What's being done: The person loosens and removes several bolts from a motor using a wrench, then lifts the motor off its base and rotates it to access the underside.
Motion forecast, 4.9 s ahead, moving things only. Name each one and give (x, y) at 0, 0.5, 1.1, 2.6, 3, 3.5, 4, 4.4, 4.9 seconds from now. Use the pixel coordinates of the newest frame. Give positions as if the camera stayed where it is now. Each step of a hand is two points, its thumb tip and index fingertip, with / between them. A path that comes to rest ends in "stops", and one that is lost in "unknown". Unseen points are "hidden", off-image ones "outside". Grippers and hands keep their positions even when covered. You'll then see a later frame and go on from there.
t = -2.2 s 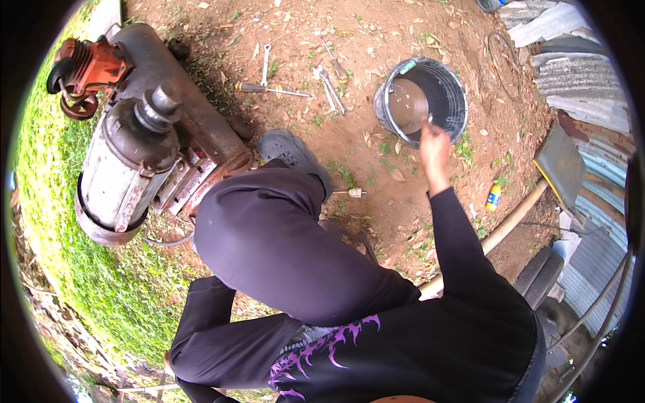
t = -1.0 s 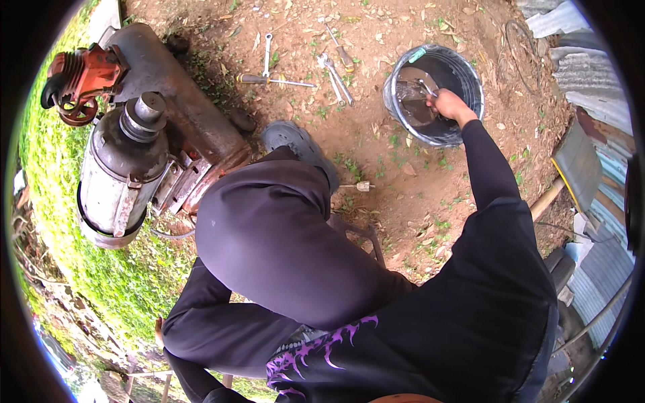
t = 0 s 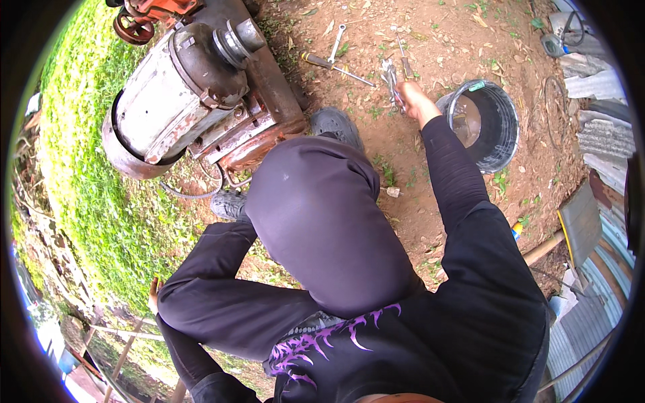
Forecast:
silver combination wrench: (396, 89) (448, 34) (286, 142) (276, 111) (274, 118) (309, 74) (256, 126) (280, 105) (281, 134)
left hand: (151, 283)/(152, 278) (80, 264)/(77, 251) (119, 141)/(121, 131) (121, 136)/(120, 127) (122, 137)/(120, 128) (124, 134)/(123, 123) (122, 137)/(122, 125) (121, 137)/(124, 125) (119, 140)/(121, 130)
right hand: (395, 84)/(389, 85) (424, 34)/(431, 34) (291, 156)/(282, 146) (286, 119)/(281, 123) (277, 129)/(272, 133) (316, 79)/(313, 79) (251, 139)/(250, 135) (285, 108)/(280, 105) (286, 150)/(284, 136)

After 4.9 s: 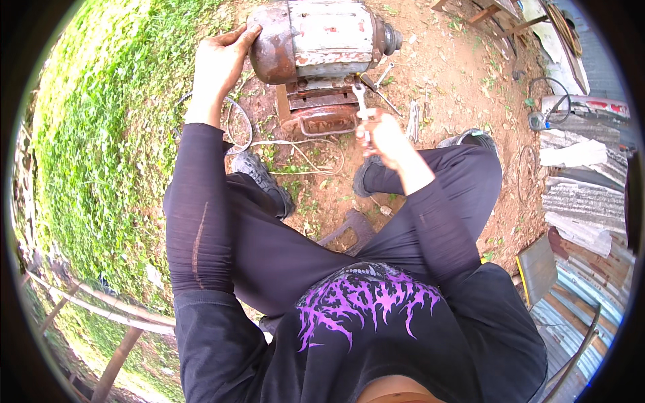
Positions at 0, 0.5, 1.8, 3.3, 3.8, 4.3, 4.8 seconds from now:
silver combination wrench: (364, 111) (354, 98) (368, 112) (351, 102) (382, 77) (356, 103) (388, 79)
right hand: (366, 123)/(362, 114) (342, 108)/(345, 102) (369, 120)/(365, 120) (345, 106)/(344, 108) (385, 79)/(384, 85) (354, 109)/(351, 112) (393, 80)/(390, 82)

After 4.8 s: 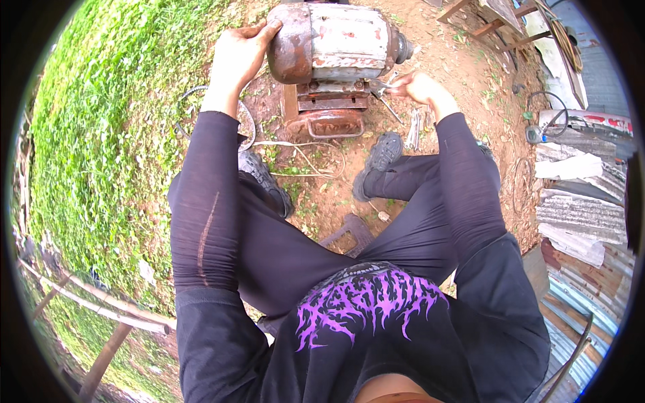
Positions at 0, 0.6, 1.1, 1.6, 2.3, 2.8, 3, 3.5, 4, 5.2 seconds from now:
silver combination wrench: (391, 87) (363, 95) (363, 94) (370, 92) (368, 92) (369, 93) (371, 91) hidden hidden (371, 83)
left hand: (276, 27)/(262, 27) (274, 28)/(262, 29) (276, 28)/(263, 29) (276, 29)/(260, 30) (277, 26)/(265, 31) (279, 26)/(264, 33) (279, 26)/(265, 32) (279, 25)/(264, 29) (278, 25)/(265, 28) (354, 89)/(342, 87)
right hand: (395, 88)/(392, 89) (356, 93)/(366, 89) (360, 98)/(361, 87) (360, 90)/(364, 85) (365, 94)/(365, 85) (360, 90)/(366, 88) (360, 85)/(367, 85) (359, 88)/(363, 85) (370, 87)/(369, 84) (358, 93)/(350, 86)

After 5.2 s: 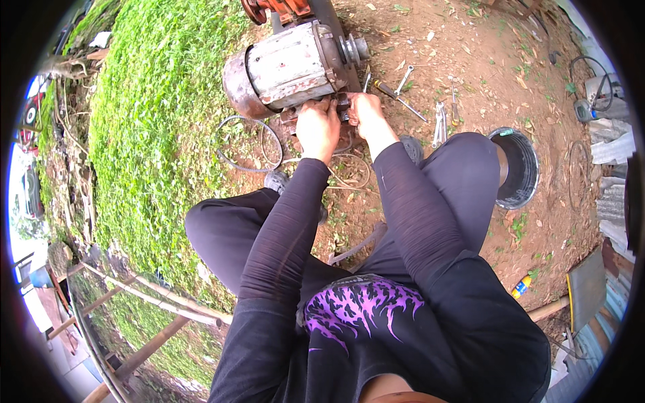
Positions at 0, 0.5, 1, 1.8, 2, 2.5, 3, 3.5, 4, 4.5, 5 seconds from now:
silver combination wrench: (365, 89) (366, 87) (367, 87) (368, 103) (338, 139) (337, 135) (297, 132) (286, 128) (285, 126) (289, 127) (283, 123)
left hand: (337, 101)/(328, 102) (336, 102)/(327, 97) (337, 102)/(329, 99) (272, 143)/(279, 142) (302, 158)/(304, 161) (299, 150)/(299, 159) (284, 160)/(286, 159) (270, 145)/(269, 155) (267, 134)/(270, 142) (274, 141)/(277, 153) (262, 132)/(266, 140)
right hand: (353, 101)/(345, 96) (354, 98)/(344, 95) (357, 99)/(348, 95) (357, 115)/(353, 114) (336, 130)/(331, 130) (334, 127)/(332, 129) (295, 131)/(293, 135) (286, 124)/(285, 128) (285, 117)/(278, 125) (289, 122)/(283, 130) (281, 116)/(274, 126)

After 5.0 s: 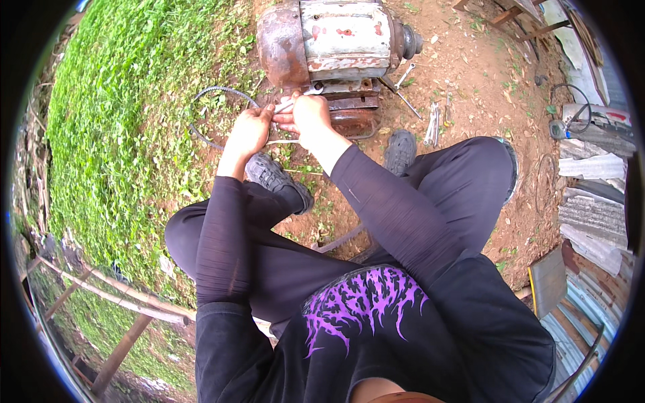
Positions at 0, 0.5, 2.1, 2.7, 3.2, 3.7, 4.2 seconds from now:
silver combination wrench: (295, 99) (287, 96) (318, 120) (293, 97) (385, 85) (317, 110) (331, 106)
left hand: (271, 105)/(269, 116) (264, 97)/(265, 110) (254, 60)/(248, 65) (257, 62)/(258, 42) (265, 61)/(262, 48) stops
right hand: (295, 91)/(284, 100) (293, 93)/(281, 95) (317, 120)/(312, 121) (286, 99)/(286, 93) (389, 91)/(386, 98) (313, 114)/(311, 115) (325, 109)/(319, 110)

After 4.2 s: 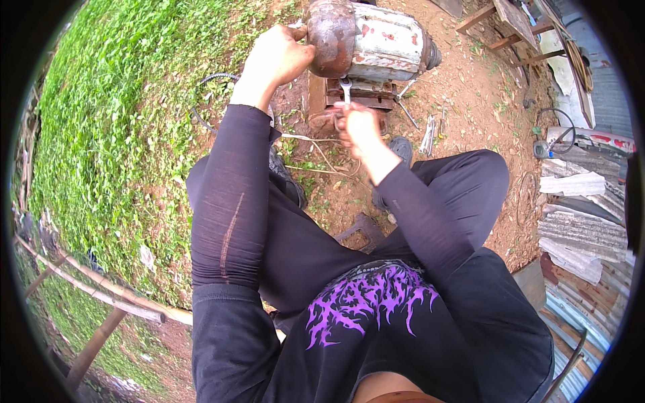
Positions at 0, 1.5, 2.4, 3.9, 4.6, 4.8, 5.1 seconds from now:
silver combination wrench: (347, 103) (363, 118) (393, 102) (341, 100) (342, 101) (363, 97) (382, 103)
right hand: (342, 105)/(335, 105) (363, 117)/(358, 118) (392, 103)/(385, 109) (336, 104)/(336, 105) (336, 107)/(330, 108) (363, 103)/(354, 105) (387, 107)/(378, 109)

